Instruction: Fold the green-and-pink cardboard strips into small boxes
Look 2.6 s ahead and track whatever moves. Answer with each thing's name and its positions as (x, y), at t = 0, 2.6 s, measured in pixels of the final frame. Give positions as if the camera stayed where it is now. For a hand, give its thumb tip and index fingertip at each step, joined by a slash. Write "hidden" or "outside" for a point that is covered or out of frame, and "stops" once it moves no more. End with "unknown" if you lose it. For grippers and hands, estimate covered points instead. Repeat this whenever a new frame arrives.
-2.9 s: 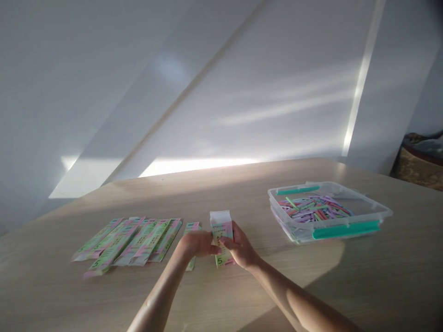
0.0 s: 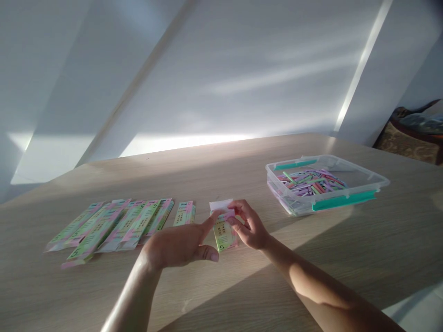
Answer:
left hand: (221, 257)/(218, 214) (218, 255)/(215, 237)

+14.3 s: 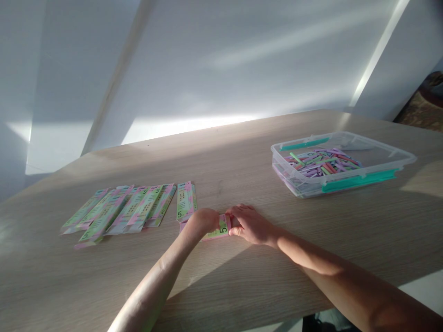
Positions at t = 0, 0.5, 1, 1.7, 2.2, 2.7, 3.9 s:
green-and-pink cardboard box strip: (206, 230) (207, 230) (209, 229) (207, 229) (214, 225) (219, 219) (224, 221)
right hand: (230, 234)/(227, 220) (230, 243)/(229, 226) (227, 234)/(225, 218) (226, 230)/(224, 211) (227, 220)/(223, 202) (228, 219)/(226, 201) (234, 213)/(225, 200)

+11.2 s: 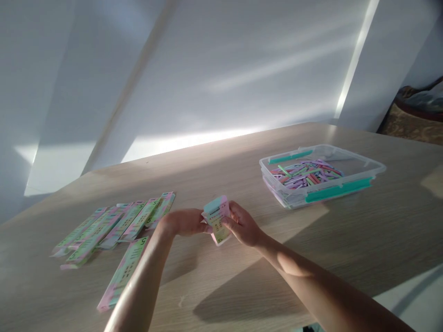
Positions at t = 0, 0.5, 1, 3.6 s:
right hand: (222, 220)/(220, 215) (222, 219)/(225, 218) (223, 220)/(222, 204) (227, 219)/(223, 208)

